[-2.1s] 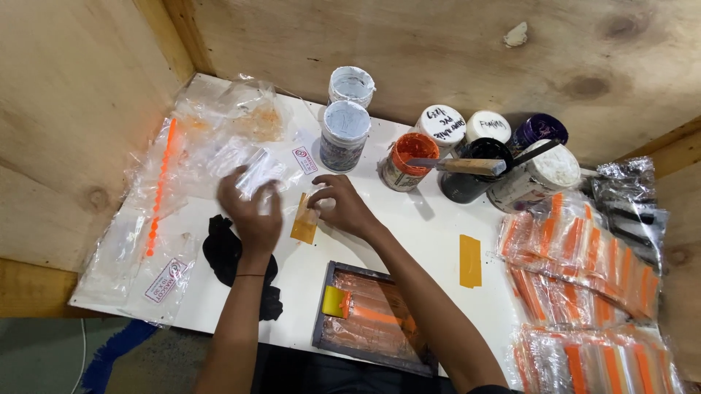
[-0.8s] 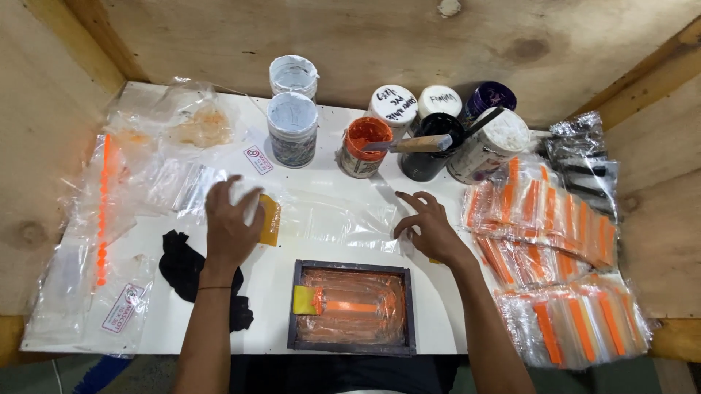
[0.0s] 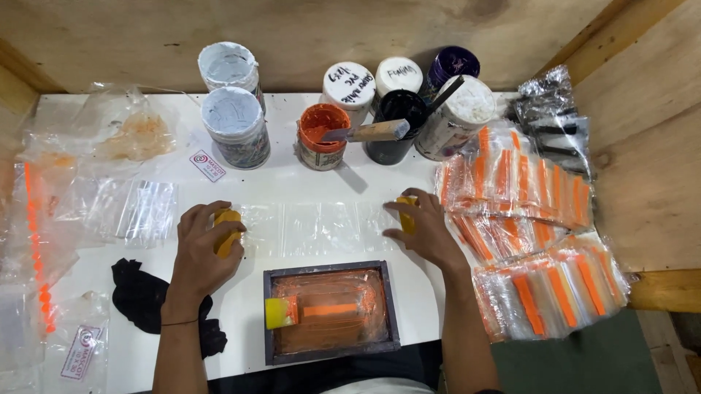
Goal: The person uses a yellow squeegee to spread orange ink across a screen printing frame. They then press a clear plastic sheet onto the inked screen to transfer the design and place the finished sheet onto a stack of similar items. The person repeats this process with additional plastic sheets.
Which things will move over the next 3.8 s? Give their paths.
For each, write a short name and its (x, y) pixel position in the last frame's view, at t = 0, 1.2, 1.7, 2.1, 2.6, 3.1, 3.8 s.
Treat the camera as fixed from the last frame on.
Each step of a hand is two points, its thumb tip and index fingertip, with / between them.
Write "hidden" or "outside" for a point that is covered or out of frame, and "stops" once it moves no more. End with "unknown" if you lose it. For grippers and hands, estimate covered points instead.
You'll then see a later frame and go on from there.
clear plastic sheet: (320, 228) (313, 231) (315, 230) (311, 230) (308, 232) (294, 237) (301, 250)
screen printing frame: (331, 311) (331, 311) (331, 311) (331, 311) (331, 311) (328, 311) (301, 280)
yellow squeegee: (279, 312) (279, 312) (279, 312) (279, 312) (279, 312) (279, 312) (253, 255)
left hand: (239, 242)/(243, 229) (244, 245)/(244, 228) (245, 246)/(244, 229) (244, 246)/(242, 228) (243, 247)/(241, 231) (232, 233)/(233, 226) (196, 223)/(197, 226)
right hand: (389, 234)/(386, 209) (395, 230)/(394, 205) (397, 230)/(397, 205) (396, 232)/(395, 207) (397, 230)/(395, 207) (327, 275)/(320, 256) (309, 246)/(306, 232)

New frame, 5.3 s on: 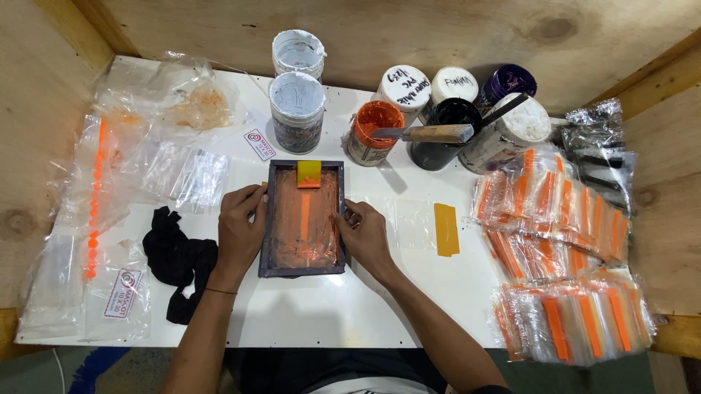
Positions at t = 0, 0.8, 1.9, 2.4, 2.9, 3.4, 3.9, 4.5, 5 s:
yellow squeegee: (309, 173) (309, 173) (306, 183) (303, 203) (303, 244) (301, 187) (294, 202) (300, 257) (307, 180)
right hand: (335, 214)/(346, 199) (338, 209)/(346, 191) (306, 187)/(304, 178) (306, 213)/(302, 205) (310, 254)/(303, 246) (305, 190)/(297, 187) (298, 215)/(293, 206) (306, 263)/(300, 259) (315, 185)/(308, 179)

